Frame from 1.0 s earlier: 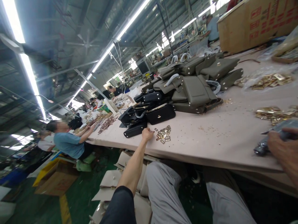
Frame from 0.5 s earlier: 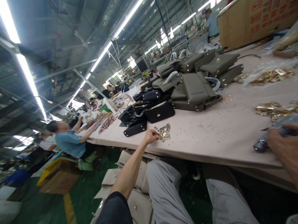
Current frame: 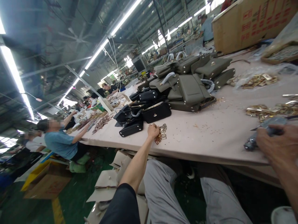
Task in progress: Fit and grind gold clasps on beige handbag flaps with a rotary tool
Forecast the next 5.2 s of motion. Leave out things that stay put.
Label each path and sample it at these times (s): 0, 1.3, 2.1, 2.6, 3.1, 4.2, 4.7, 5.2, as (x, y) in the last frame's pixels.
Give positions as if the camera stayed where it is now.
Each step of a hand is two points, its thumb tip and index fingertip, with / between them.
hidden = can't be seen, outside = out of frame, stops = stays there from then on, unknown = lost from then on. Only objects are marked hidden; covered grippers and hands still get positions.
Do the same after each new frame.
grey corded rotary tool: (265, 132) (265, 132) (266, 131) (266, 131) (281, 131) outside stops
bunch of gold rectangular frames: (161, 133) (167, 137) (171, 138) (172, 135) stops
bunch of gold clasp plates: (264, 111) (264, 111) (264, 111) (264, 111) (264, 111) (267, 120) (269, 129) (269, 129)
left hand: (158, 127)/(157, 127) (157, 130)/(157, 128) (163, 130)/(165, 128) (166, 134)/(168, 133) (168, 133)/(168, 133) stops

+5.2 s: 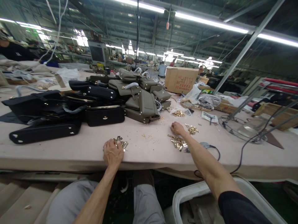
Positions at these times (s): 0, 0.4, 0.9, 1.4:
right hand: (172, 127)/(172, 128) (171, 137)/(172, 137) (181, 134)/(181, 134) (189, 134)/(189, 134)

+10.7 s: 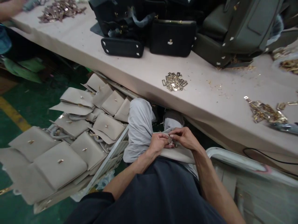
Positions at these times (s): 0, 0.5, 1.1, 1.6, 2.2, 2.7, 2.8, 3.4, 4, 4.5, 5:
gold clasp plate: (170, 137) (170, 142) (169, 141) (172, 138) (177, 133) (178, 133) (178, 133) (178, 134) (179, 135) (178, 135) (177, 135)
left hand: (173, 140)/(169, 139) (173, 140)/(169, 140) (171, 141)/(168, 138) (172, 138)/(171, 137) (179, 135)/(180, 134) unknown
right hand: (170, 137)/(168, 137) (170, 137)/(168, 138) (171, 139)/(169, 138) (175, 139)/(171, 139) (179, 134)/(176, 132) (180, 133)/(178, 133) (180, 133)/(177, 133) (180, 134)/(178, 134) (182, 132)/(180, 132) (179, 132)/(177, 133) (177, 133)/(176, 132)

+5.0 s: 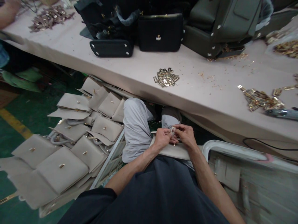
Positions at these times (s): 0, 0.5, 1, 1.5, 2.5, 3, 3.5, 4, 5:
gold clasp plate: (172, 131) (174, 132) (173, 133) (173, 131) (168, 132) (166, 131) (166, 130) (166, 129) hidden
gold rectangular backing frame: hidden hidden hidden hidden hidden (170, 79) (173, 79) (170, 123) (168, 131)
left hand: (176, 134)/(176, 135) (177, 134)/(176, 136) (175, 132)/(175, 134) (177, 134)/(175, 136) (172, 132)/(170, 133) (169, 131)/(167, 133) (168, 131)/(167, 132) (169, 131)/(171, 132) (170, 136)/(174, 134)
right hand: (172, 129)/(172, 128) (174, 125)/(175, 132) (173, 126)/(174, 131) (173, 128)/(174, 131) (167, 125)/(169, 130) (170, 82)/(170, 79) (173, 79)/(173, 79) (169, 121)/(171, 119) (169, 128)/(170, 127)

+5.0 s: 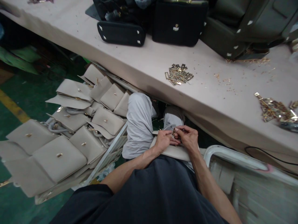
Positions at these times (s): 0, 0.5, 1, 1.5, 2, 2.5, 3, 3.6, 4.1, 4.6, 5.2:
beige handbag: (175, 151) (175, 151) (175, 151) (175, 151) (179, 150) (179, 150) (180, 150) (179, 149) (178, 150) (181, 150) (180, 146)
left hand: (175, 137)/(179, 136) (176, 136)/(178, 136) (175, 137)/(179, 135) (176, 134)/(179, 135) (175, 137)/(178, 134) (175, 136)/(179, 134) (176, 137)/(180, 136) (175, 136)/(178, 134) (177, 136)/(179, 136) (178, 134)/(176, 136) (174, 133)/(171, 132)
right hand: (175, 129)/(176, 128) (175, 129)/(176, 129) (175, 131)/(175, 130) (177, 131)/(176, 129) (176, 131)/(175, 129) (177, 131)/(175, 129) (179, 135)/(176, 132) (178, 133)/(174, 131) (178, 131)/(174, 131) (175, 131)/(172, 131) (269, 123)/(265, 122)

